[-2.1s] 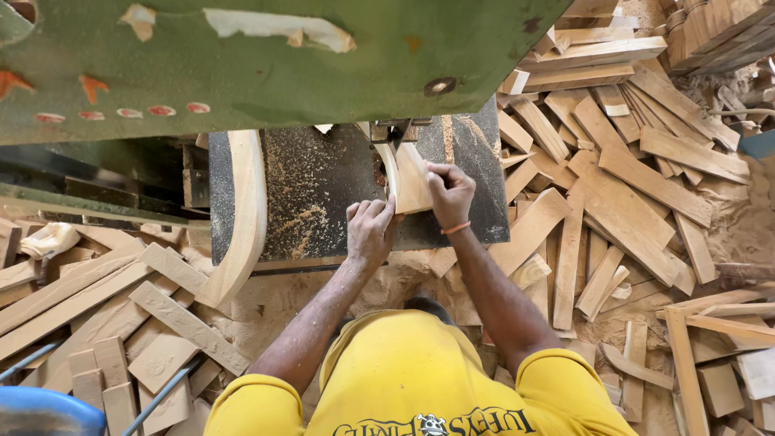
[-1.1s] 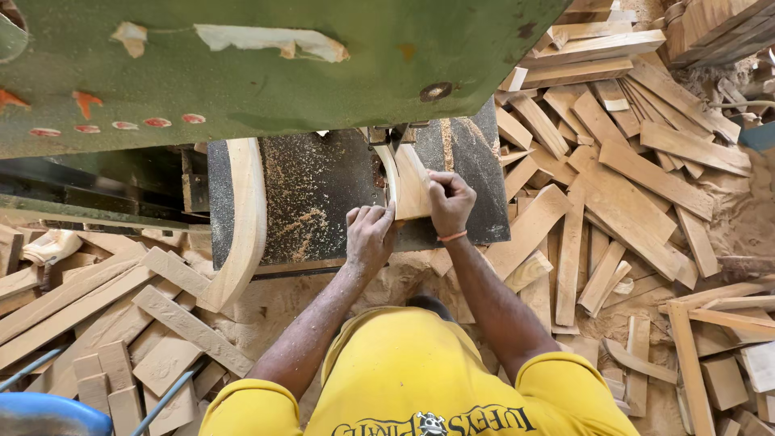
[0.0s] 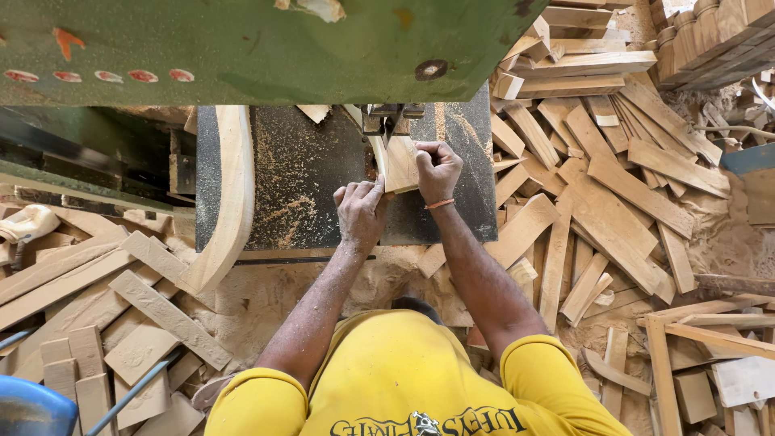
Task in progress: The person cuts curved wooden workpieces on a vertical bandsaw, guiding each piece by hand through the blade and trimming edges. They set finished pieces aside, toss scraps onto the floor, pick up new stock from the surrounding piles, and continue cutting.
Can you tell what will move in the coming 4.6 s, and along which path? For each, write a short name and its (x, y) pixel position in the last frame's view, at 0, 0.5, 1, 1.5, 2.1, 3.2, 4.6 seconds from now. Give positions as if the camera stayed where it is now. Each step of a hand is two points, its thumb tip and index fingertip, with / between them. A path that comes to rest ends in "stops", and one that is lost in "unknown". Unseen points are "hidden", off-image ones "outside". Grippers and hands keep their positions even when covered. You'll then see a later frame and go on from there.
curved wooden leg workpiece: (398, 162) (406, 166) (407, 146) (408, 149) (407, 147) (407, 147) (404, 138)
left hand: (391, 193)/(381, 176) (392, 198)/(387, 182) (390, 177)/(388, 161) (389, 178)/(388, 163) (389, 178)/(387, 164) (391, 175)/(390, 167) (388, 165)/(386, 155)
right hand: (423, 151)/(418, 146) (427, 159)/(425, 153) (431, 136)/(428, 131) (432, 138)/(430, 134) (431, 137)/(428, 133) (432, 135)/(428, 129) (426, 123)/(423, 117)

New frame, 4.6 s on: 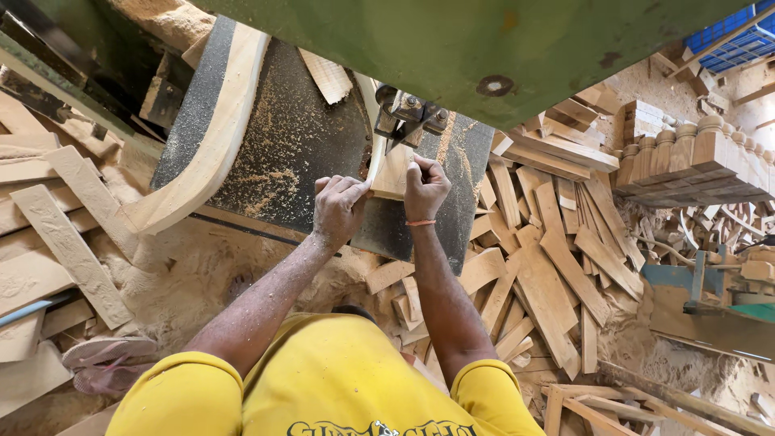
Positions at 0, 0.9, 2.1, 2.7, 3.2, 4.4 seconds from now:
left hand: (369, 190)/(370, 180) (375, 185)/(374, 178) (374, 188)/(373, 181) (373, 185)/(371, 180) (371, 179)/(364, 179) (361, 116)/(360, 109)
right hand: (415, 163)/(414, 157) (418, 155)/(417, 150) (415, 155)/(413, 150) (410, 148)/(407, 147) stops

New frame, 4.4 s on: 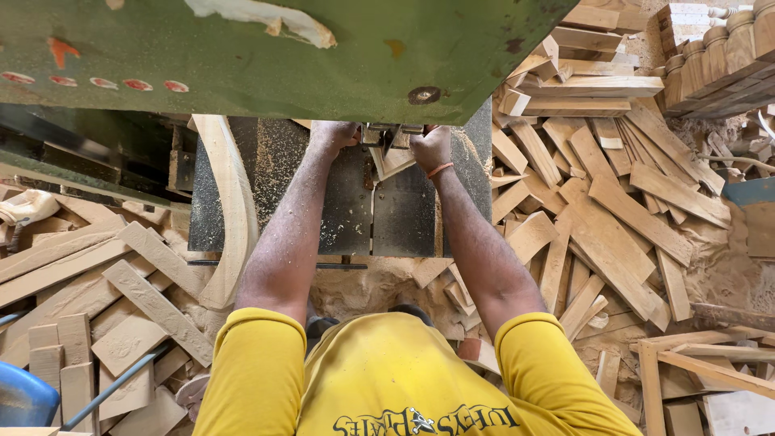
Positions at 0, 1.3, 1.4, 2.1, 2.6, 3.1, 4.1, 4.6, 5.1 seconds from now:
curved wooden leg workpiece: (395, 160) (404, 140) (402, 140) (458, 141) (444, 157) (441, 154) (469, 170) (472, 146) (469, 132)
left hand: (362, 122)/(360, 115) (324, 140)/(321, 146) (320, 161)/(320, 163) (297, 63)/(277, 44) (386, 278)/(382, 260) (377, 255)/(379, 241) (380, 235)/(360, 204) (392, 216)/(377, 204) (396, 209)/(382, 198)
right hand: (417, 134)/(420, 139) (405, 117)/(416, 112) (404, 117)/(416, 113) (466, 182)/(482, 175) (451, 226)/(454, 213) (424, 244)/(430, 232) (416, 217)/(437, 181) (423, 196)/(437, 163) (414, 194)/(423, 155)

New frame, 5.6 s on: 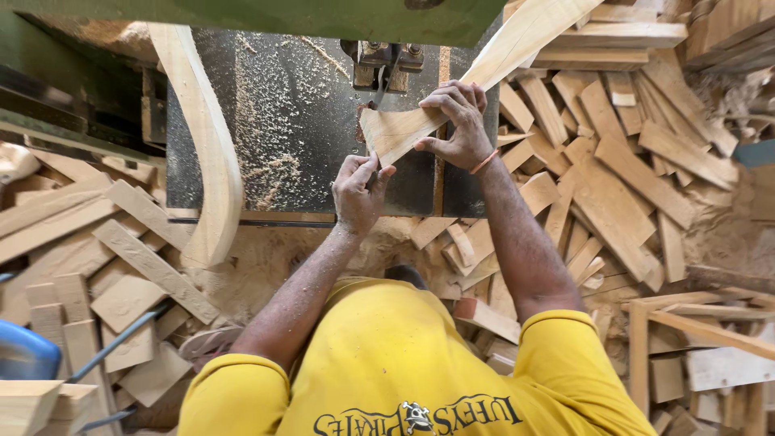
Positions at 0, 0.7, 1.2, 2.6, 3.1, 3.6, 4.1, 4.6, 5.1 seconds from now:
curved wooden leg workpiece: (472, 82) (473, 86) (469, 86) (468, 71) (477, 56) (483, 41) (486, 28) (483, 12) outside
left hand: (392, 168)/(376, 151) (387, 173)/(373, 155) (386, 172)/(374, 155) (381, 157)/(367, 145) (371, 170)/(355, 182) (353, 230)/(336, 243) (368, 240)/(352, 248) (365, 243)/(351, 252) (360, 248)/(348, 254)
right hand: (411, 149)/(424, 109) (407, 157)/(421, 114) (408, 156)/(421, 114) (402, 142)/(418, 97) (402, 129)/(417, 84) (409, 116)/(421, 73) (408, 99)/(420, 56) (408, 78)/(419, 33) (414, 52)/(431, 9)

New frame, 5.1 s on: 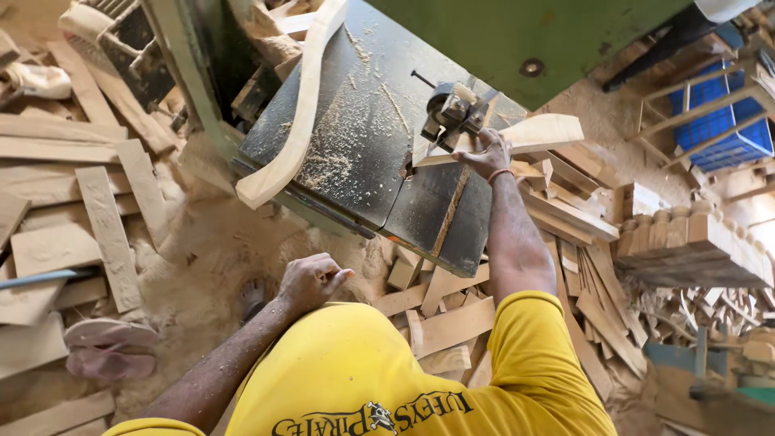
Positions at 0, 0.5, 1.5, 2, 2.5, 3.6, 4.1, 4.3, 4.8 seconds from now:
curved wooden leg workpiece: (499, 140) (501, 150) (459, 258) (423, 308) (409, 295) (410, 292) (409, 290) stops
left hand: (351, 273)/(337, 275) (324, 279)/(314, 284) (462, 269)/(447, 248) (447, 305)/(412, 282) (443, 290)/(413, 271) (441, 281)/(412, 268) (441, 276)/(414, 264) (440, 274)/(413, 262) (441, 270)/(416, 257)
right hand: (447, 153)/(467, 133) (458, 163)/(473, 148) (573, 295)/(600, 310) (476, 417)/(469, 403) (464, 411)/(455, 398) (465, 405)/(456, 392) (463, 401)/(454, 389) (461, 398)/(453, 388) (460, 395)/(452, 383)

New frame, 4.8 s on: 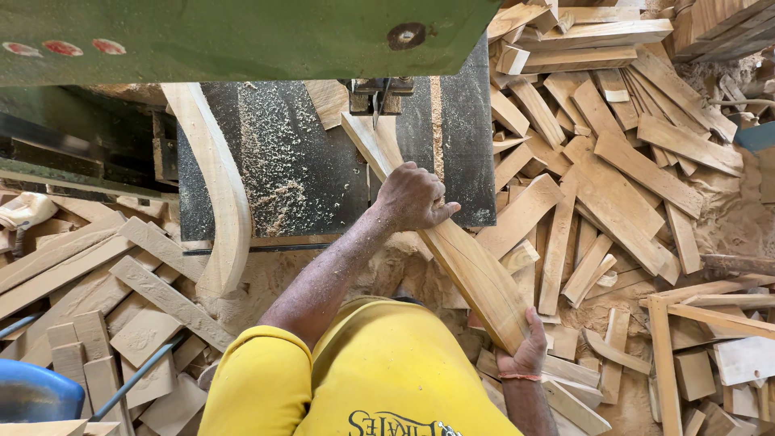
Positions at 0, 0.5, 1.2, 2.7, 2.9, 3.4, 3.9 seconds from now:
curved wooden leg workpiece: (436, 233) (435, 228) (436, 225) (425, 233) (425, 232) (422, 226) (419, 224)
left hand: (459, 210)/(428, 207) (455, 204)/(427, 200) (465, 240)/(428, 221) (455, 246)/(425, 228) (452, 245)/(424, 225) (449, 238)/(422, 220) (447, 232)/(421, 215)
right hand: (533, 310)/(522, 298) (528, 309)/(519, 298) (516, 311)/(498, 301) (478, 316)/(471, 299) (476, 315)/(471, 296) (469, 312)/(463, 295) (468, 316)/(456, 289)

